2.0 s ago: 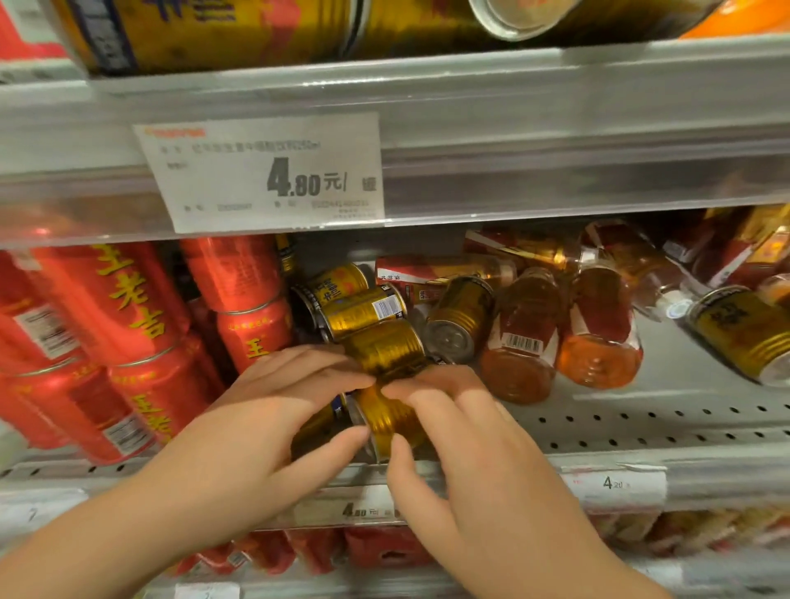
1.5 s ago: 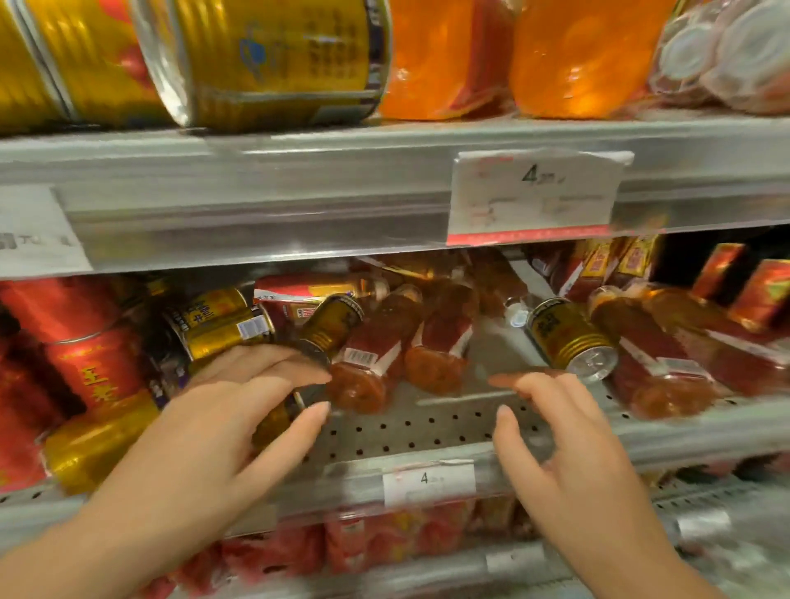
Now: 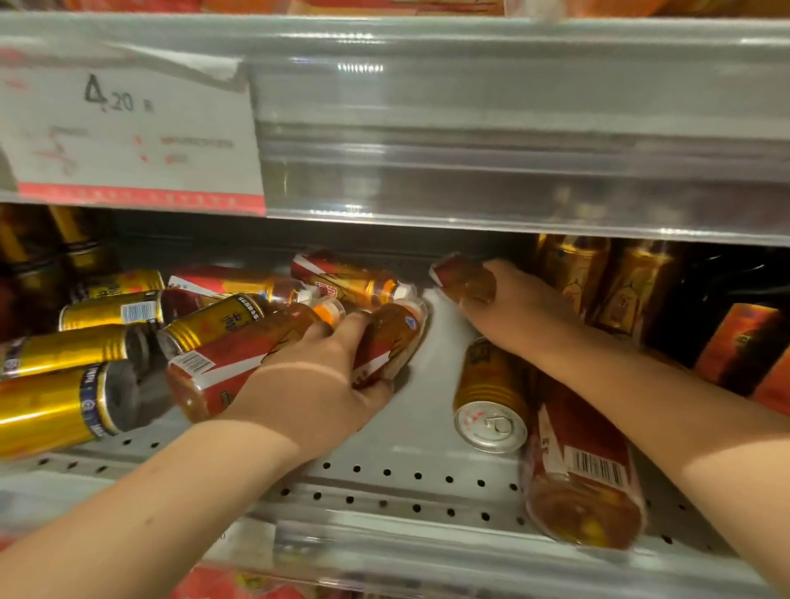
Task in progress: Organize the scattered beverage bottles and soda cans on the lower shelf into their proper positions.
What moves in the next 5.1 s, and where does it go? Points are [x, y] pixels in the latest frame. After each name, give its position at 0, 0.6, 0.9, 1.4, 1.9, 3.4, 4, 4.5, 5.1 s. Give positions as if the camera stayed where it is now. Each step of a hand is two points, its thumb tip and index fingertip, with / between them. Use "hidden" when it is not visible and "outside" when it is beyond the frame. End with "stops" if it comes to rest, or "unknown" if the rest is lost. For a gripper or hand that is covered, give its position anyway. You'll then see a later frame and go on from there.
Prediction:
gold Red Bull can: [491, 395] [491, 395] [491, 395] [491, 395] [491, 395] [303, 422] [282, 425] [170, 373] [147, 286]
amber drink bottle with red label: [389, 340] [443, 333] [444, 337] [416, 348] [463, 326] stops
amber drink bottle with red label: [467, 279] [491, 281] [485, 290] [432, 291] [504, 290] [464, 414] [419, 421] [361, 441] [361, 441]
left hand: [404, 369]/[378, 304] [451, 359]/[437, 309] [452, 357]/[439, 317] [426, 362]/[410, 318] [457, 332]/[443, 289] [304, 468]/[278, 399] [258, 472]/[264, 347] [132, 436]/[129, 302] [120, 318]/[118, 239]
right hand: [457, 289]/[470, 286] [479, 287]/[488, 274] [488, 295]/[493, 261] [437, 299]/[446, 251] [488, 272]/[498, 267] [476, 439]/[498, 381] [405, 507]/[448, 469] [145, 437]/[141, 439] [130, 366]/[152, 293]

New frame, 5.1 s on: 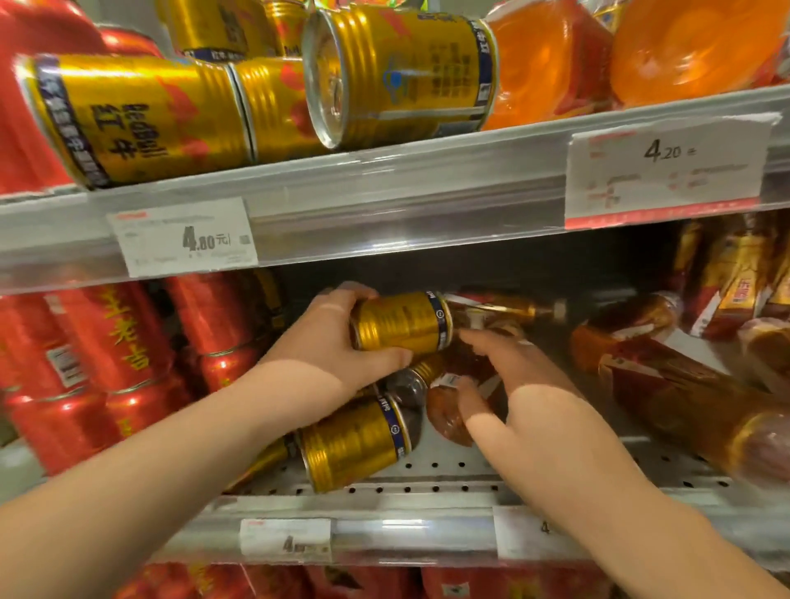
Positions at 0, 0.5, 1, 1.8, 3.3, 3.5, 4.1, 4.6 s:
gold Red Bull can: [401, 324] [361, 295] [359, 303] [350, 306] stops
left hand: [412, 348]/[382, 287] [369, 308]/[342, 270] [360, 312]/[347, 294] [349, 309]/[340, 316] [344, 292]/[334, 305] [346, 292]/[338, 304] [349, 303]/[347, 295] [338, 301]/[344, 296]
right hand: [453, 382]/[455, 319] [425, 364]/[421, 316] [418, 306]/[414, 277] [418, 312]/[413, 289] [424, 308]/[416, 283] [423, 308]/[417, 284] [424, 310]/[418, 292] [433, 301]/[422, 283]

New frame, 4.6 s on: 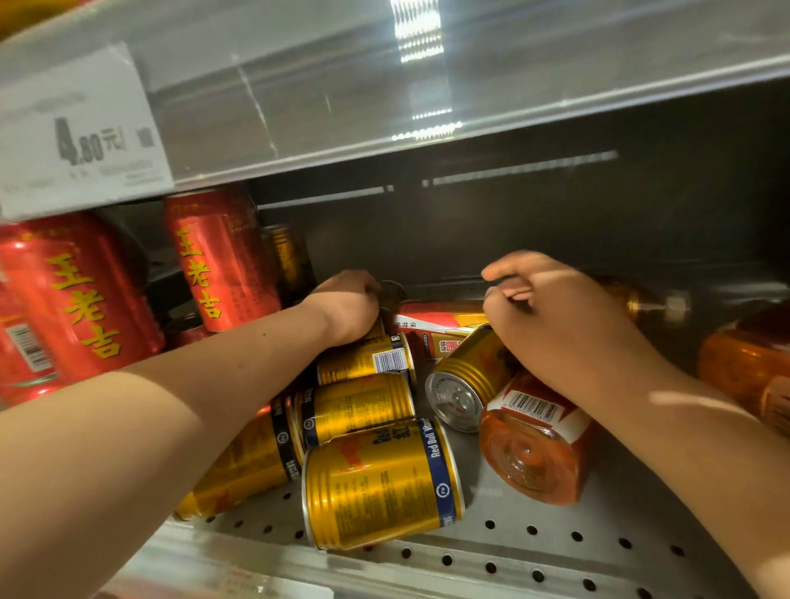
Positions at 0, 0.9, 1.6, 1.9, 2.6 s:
amber drink bottle with red label: [541, 435] [607, 376] [637, 388] [650, 382] [728, 347]
amber drink bottle with red label: [623, 303] [623, 303] [623, 303] [602, 294] [711, 258]
left hand: [372, 286]/[382, 281] [625, 398]/[591, 341] [672, 438]/[598, 331] [703, 438]/[604, 337] outside/[689, 304]
right hand: [494, 288]/[479, 264] [766, 319]/[747, 294] [692, 297]/[676, 260] [637, 314]/[620, 263] [733, 277]/[687, 233]

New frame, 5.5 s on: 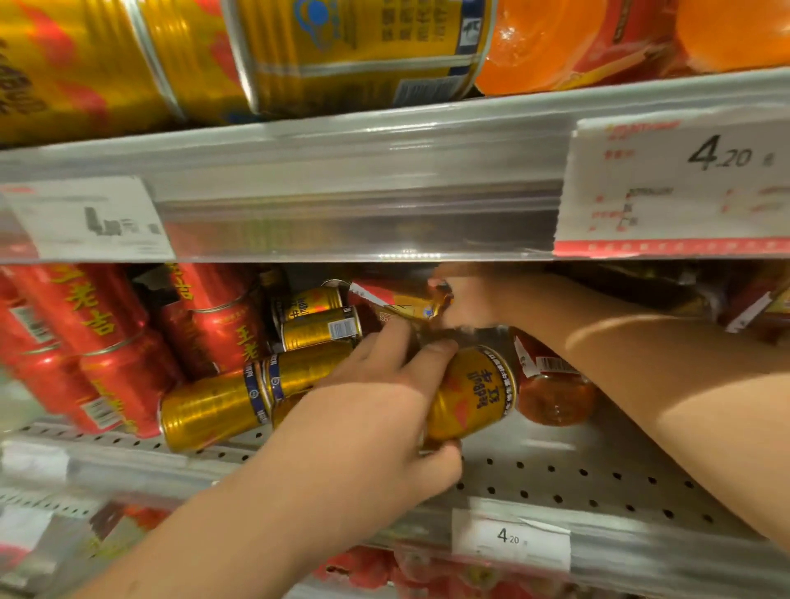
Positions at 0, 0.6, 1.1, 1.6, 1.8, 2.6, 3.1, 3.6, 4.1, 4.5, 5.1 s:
gold Red Bull can: [469, 393] [407, 500] [509, 523] [676, 491] [652, 479] [519, 474] [338, 440] [423, 336] [442, 338] [421, 340] [426, 345]
amber drink bottle with red label: [552, 377] [552, 377] [552, 377] [552, 377] [552, 377] [550, 387] [550, 365] [550, 345] stops
amber drink bottle with red label: [781, 452] [781, 452] [780, 442] [779, 433] outside hidden hidden hidden [785, 406] stops
amber drink bottle with red label: [397, 300] [421, 342] [441, 352] [441, 352] [441, 352] [441, 352] [427, 332] [658, 397] [699, 477] [680, 453] [668, 403]
left hand: [467, 443]/[471, 327] [413, 551]/[404, 429] [535, 598]/[495, 440] [706, 529]/[632, 418] [684, 512]/[612, 413] [542, 527]/[496, 403] [338, 483]/[337, 376] [435, 358]/[407, 297] [439, 359]/[432, 301] [435, 365]/[416, 313] [443, 362]/[432, 301]
right hand: [431, 316]/[435, 297] [414, 366]/[457, 370] [662, 407]/[655, 357] [757, 485]/[754, 373] [762, 450]/[784, 360] [533, 312]/[536, 321] [403, 362]/[422, 325] [654, 463]/[665, 339] [724, 571]/[699, 432] [652, 499]/[692, 428] [618, 401]/[696, 386]

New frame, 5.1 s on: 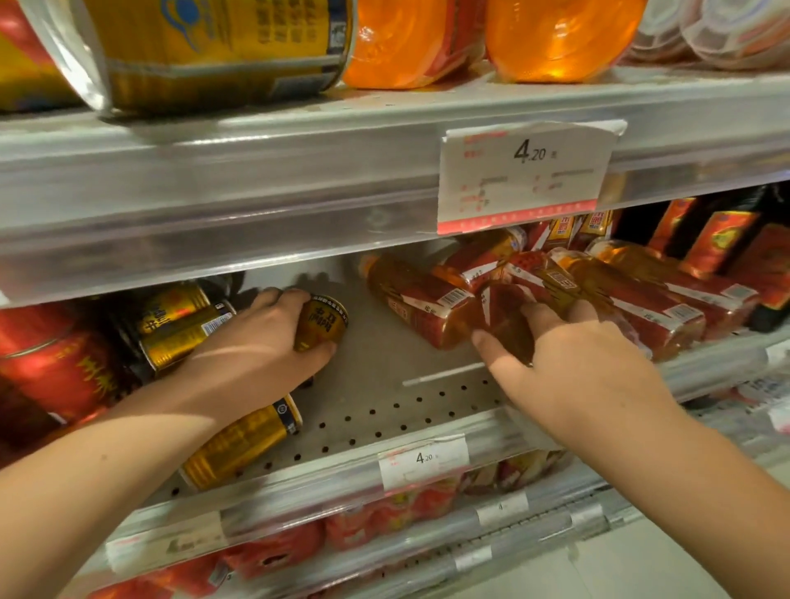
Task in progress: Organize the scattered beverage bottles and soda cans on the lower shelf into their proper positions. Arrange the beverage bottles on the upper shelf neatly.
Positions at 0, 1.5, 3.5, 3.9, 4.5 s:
gold Red Bull can: [318, 324] [314, 330] [299, 344] stops
amber drink bottle with red label: [509, 321] [475, 352] stops
left hand: [338, 335]/[313, 280] [318, 347]/[325, 285] [404, 450]/[407, 442] unknown
right hand: [481, 329]/[522, 304] [477, 408]/[477, 346] [556, 442]/[543, 399] unknown

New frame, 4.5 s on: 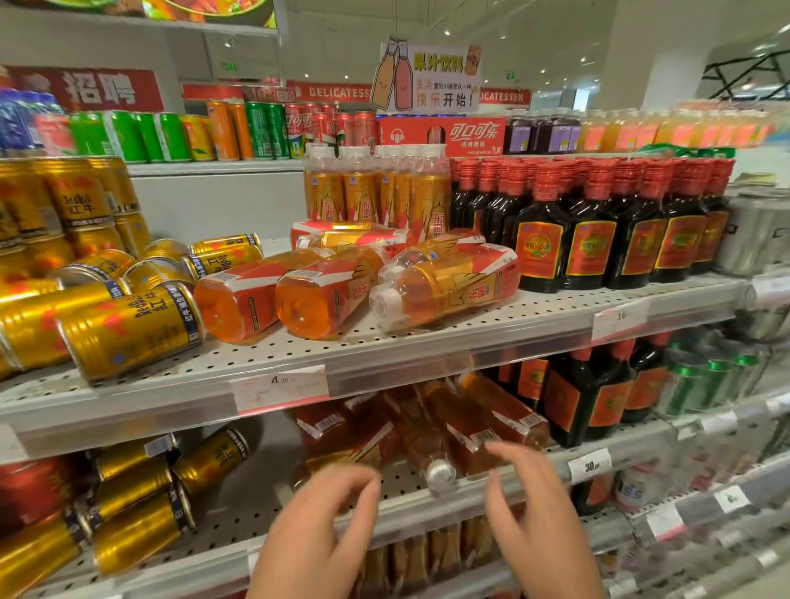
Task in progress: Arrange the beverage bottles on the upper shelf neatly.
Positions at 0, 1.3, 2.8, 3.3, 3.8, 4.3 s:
amber drink bottle with clear cap: [447, 288] [462, 252] [494, 231] [497, 232] [507, 230] [498, 230]
amber drink bottle with clear cap: [426, 254] hidden [443, 248] [448, 207] [457, 230] [453, 213]

